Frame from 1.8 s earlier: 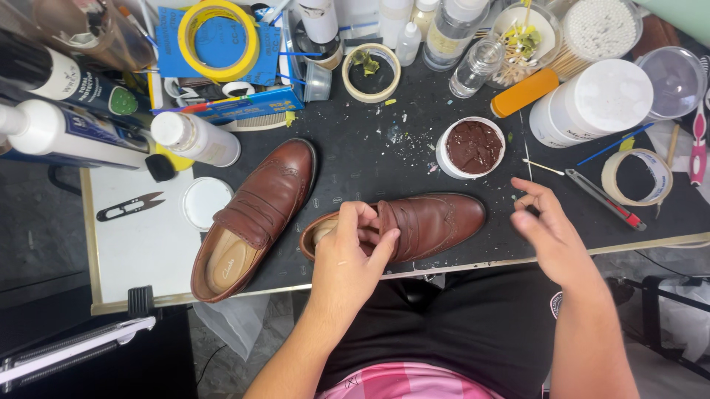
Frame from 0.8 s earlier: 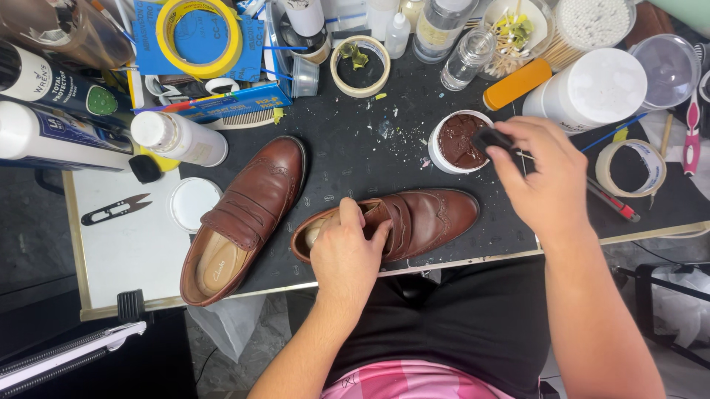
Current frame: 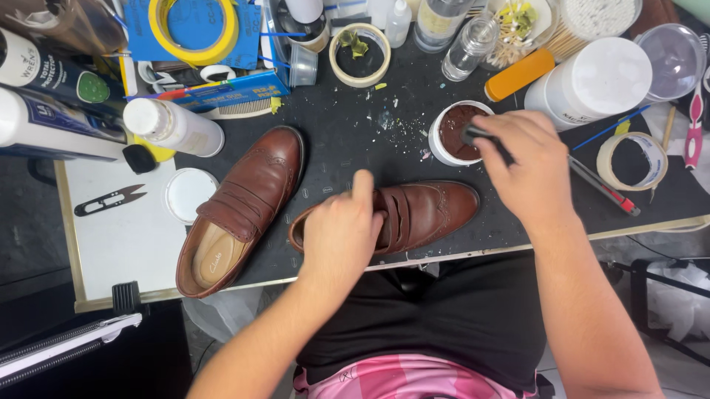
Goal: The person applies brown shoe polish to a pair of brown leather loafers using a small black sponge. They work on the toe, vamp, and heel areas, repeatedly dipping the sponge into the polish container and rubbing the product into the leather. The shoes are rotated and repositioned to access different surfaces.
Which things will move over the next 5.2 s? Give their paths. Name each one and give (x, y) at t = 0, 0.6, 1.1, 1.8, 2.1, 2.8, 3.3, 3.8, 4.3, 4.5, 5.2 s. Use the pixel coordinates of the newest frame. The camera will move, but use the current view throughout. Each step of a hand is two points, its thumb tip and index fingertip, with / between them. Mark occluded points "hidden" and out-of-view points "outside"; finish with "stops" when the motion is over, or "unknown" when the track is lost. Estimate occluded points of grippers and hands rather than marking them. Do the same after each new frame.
brown leather loafer: (385, 219) (387, 207) (353, 202) (354, 208) (356, 208) (381, 218) stops
small black sponge applicator: (477, 134) (477, 203) (499, 148) (472, 125) (446, 161) (427, 207) (396, 221) (397, 227) (394, 215) (386, 227) (390, 237)
left hand: (379, 216)/(362, 194) (371, 221)/(351, 180) (357, 239)/(301, 188) (337, 233)/(340, 212) (339, 234)/(345, 212) (401, 277)/(379, 230) (332, 226)/(355, 201) (347, 237)/(365, 211) (355, 240)/(366, 210) stops
right hand: (480, 143)/(482, 121) (488, 209)/(494, 195) (497, 150)/(513, 131) (473, 133)/(475, 111) (451, 173)/(461, 147) (440, 218)/(447, 189) (401, 227)/(406, 216) (403, 235)/(406, 221) (400, 226)/(404, 214) (388, 226)/(395, 209) (399, 238)/(398, 221)

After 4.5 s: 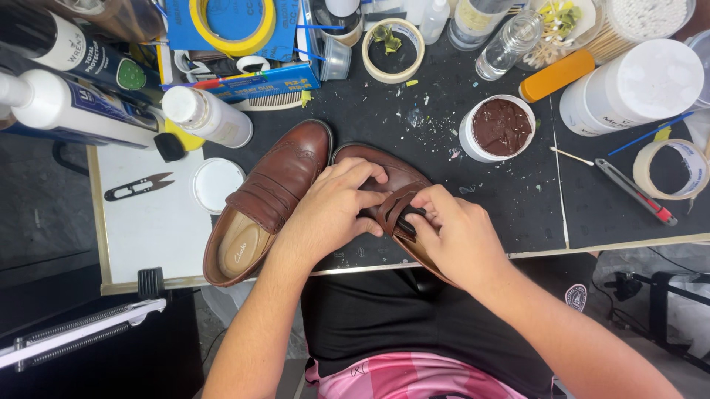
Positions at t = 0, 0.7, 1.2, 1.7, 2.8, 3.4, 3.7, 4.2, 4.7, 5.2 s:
brown leather loafer: (406, 211) (406, 212) (405, 209) (408, 210) (408, 213) (399, 200) (395, 196) (391, 194) (386, 188) (386, 186)
small black sponge applicator: (409, 219) (413, 229) (407, 222) (416, 214) (440, 219) (452, 233) (465, 185) (408, 205) (402, 210) (398, 209)
left hand: (378, 238)/(388, 202) (380, 236)/(387, 204) (380, 236)/(389, 202) (381, 235)/(390, 200) (381, 244)/(392, 186) (374, 220)/(355, 181) (400, 275)/(369, 222) (387, 203)/(402, 200) (371, 181)/(388, 187) (374, 178)/(382, 196)
right hand: (410, 219)/(418, 203) (421, 231)/(420, 215) (416, 226)/(417, 210) (422, 225)/(424, 208) (451, 228)/(452, 210) (471, 231)/(470, 216) (479, 193)/(487, 175) (414, 213)/(418, 191) (408, 217)/(413, 195) (414, 211)/(407, 200)

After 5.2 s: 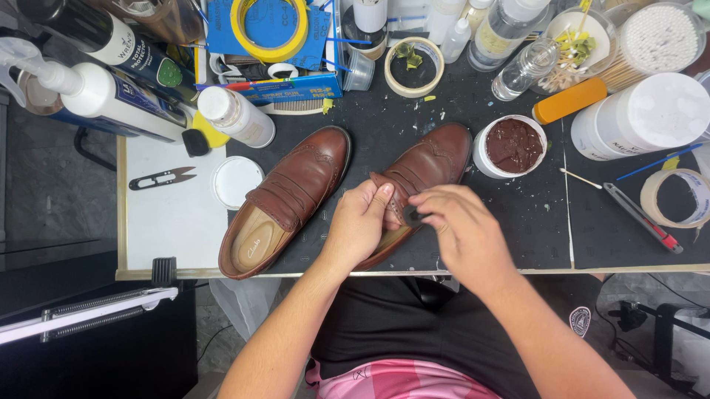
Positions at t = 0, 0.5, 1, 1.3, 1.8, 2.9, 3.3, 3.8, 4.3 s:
brown leather loafer: (402, 193) (408, 195) (408, 196) (409, 195) (413, 216) (417, 217) (424, 215) (420, 218) (418, 217)
small black sponge applicator: (414, 215) (415, 233) (414, 226) (414, 235) (412, 237) (434, 225) (560, 151) (535, 155) (426, 228)
left hand: (391, 184)/(397, 203) (394, 187)/(403, 200) (395, 187)/(402, 204) (395, 188)/(405, 201) (370, 180)/(412, 222) (398, 205)/(420, 207) (398, 204)/(418, 205) (394, 208)/(411, 208) (390, 208)/(414, 209)
right hand: (428, 218)/(423, 207) (441, 235)/(423, 226) (437, 229)/(423, 219) (434, 239)/(420, 229) (434, 238)/(422, 225) (447, 227)/(447, 214) (560, 161)/(579, 150) (535, 160)/(546, 150) (427, 230)/(435, 215)

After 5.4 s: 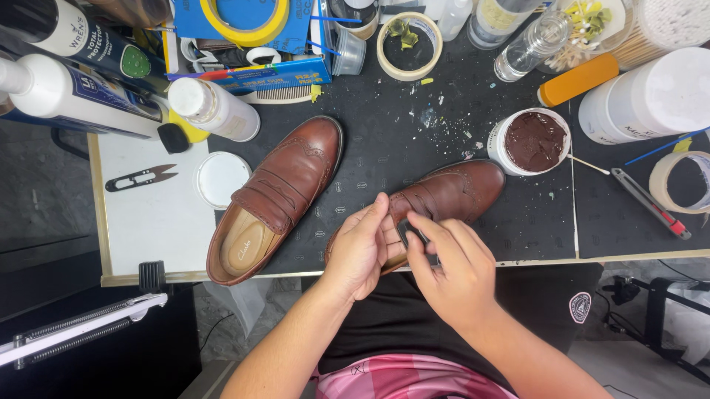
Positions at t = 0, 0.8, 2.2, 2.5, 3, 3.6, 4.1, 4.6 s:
brown leather loafer: (414, 216) (421, 219) (410, 216) (413, 218) (418, 221) (430, 205) (426, 206) (450, 205)
small black sponge applicator: (412, 233) (478, 224) (439, 209) (453, 207) (506, 224) (539, 139) (439, 210) (450, 198)
left hand: (379, 193)/(408, 203) (409, 221)/(394, 220) (433, 241)/(416, 232) (431, 242)/(415, 243) (398, 206)/(392, 191) (407, 231)/(388, 207) (415, 216)/(409, 180) (459, 259)/(418, 202)
right hand: (412, 234)/(414, 212) (483, 231)/(498, 202) (444, 220)/(446, 199) (458, 215)/(467, 193) (508, 229)/(530, 212) (538, 148)/(545, 130) (444, 222)/(453, 215) (451, 206)/(458, 198)

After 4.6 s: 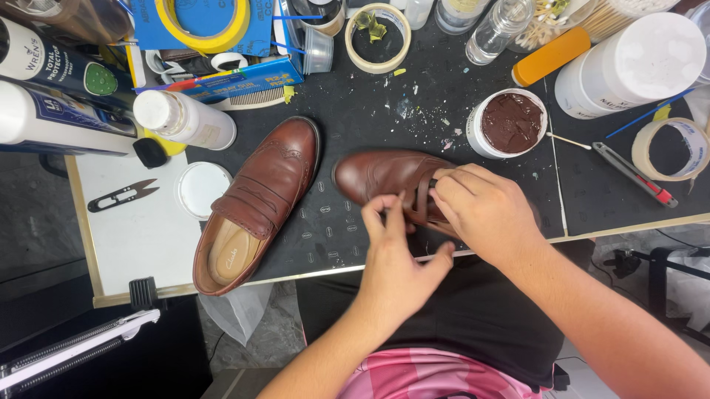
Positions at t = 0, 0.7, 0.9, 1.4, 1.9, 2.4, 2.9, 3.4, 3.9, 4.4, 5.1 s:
brown leather loafer: (435, 196) (445, 192) (444, 191) (445, 190) (444, 189) (443, 189) (445, 191) (445, 188) (433, 187) (399, 208) (413, 221)
small black sponge applicator: (434, 190) (426, 199) (435, 200) (427, 194) (430, 197) (425, 197) (435, 195) (424, 191) (530, 184) (517, 179) (463, 299)
left hand: (448, 250)/(403, 196) (401, 224)/(400, 200) (400, 226)/(399, 201) (398, 226)/(393, 212) (398, 225)/(393, 214) (397, 220)/(377, 217) (396, 220)/(375, 210) (397, 219)/(377, 207) (388, 243)/(372, 196) (394, 270)/(331, 222) (432, 248)/(412, 213)
right hand: (436, 197)/(441, 189) (441, 201)/(441, 195) (439, 201)/(452, 189) (439, 197)/(440, 196) (437, 199)/(446, 185) (436, 192)/(440, 186) (441, 202)/(464, 195) (433, 191)/(440, 184) (544, 186)/(570, 173) (528, 177)/(551, 168) (475, 295)/(482, 282)

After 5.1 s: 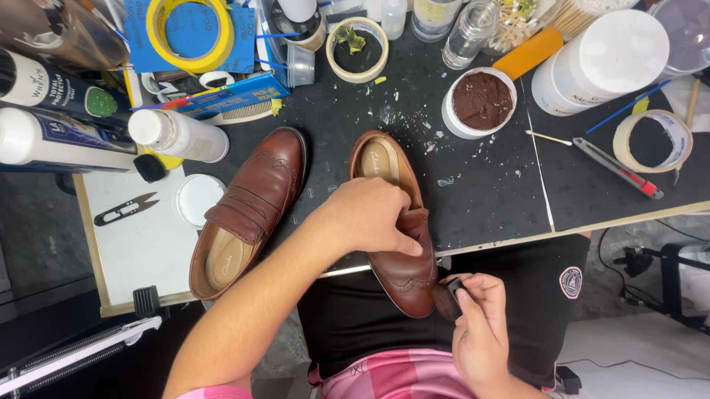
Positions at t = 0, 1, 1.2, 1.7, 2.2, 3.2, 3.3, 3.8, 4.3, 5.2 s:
brown leather loafer: (394, 223) (388, 195) (390, 196) (390, 201) (387, 211) (384, 209) (386, 208) (389, 212) stops
small black sponge applicator: (449, 298) (416, 203) (407, 226) (430, 201) (449, 191) (427, 221) (423, 212) (442, 216) (425, 234) (423, 225)
left hand: (412, 248)/(393, 215) (400, 185)/(411, 185) (402, 185)/(414, 187) (394, 190)/(399, 193) (406, 219)/(404, 196) (401, 209)/(399, 191) (400, 208)/(400, 192) (410, 232)/(406, 201) (405, 230)/(399, 200) (406, 232)/(397, 205)
right hand: (462, 294)/(467, 281) (429, 220)/(420, 207) (424, 248)/(408, 236) (434, 213)/(434, 209) (444, 200)/(455, 183) (420, 226)/(427, 212) (419, 221)/(427, 207) (441, 222)/(443, 210) (425, 243)/(428, 231) (418, 233)/(428, 222)

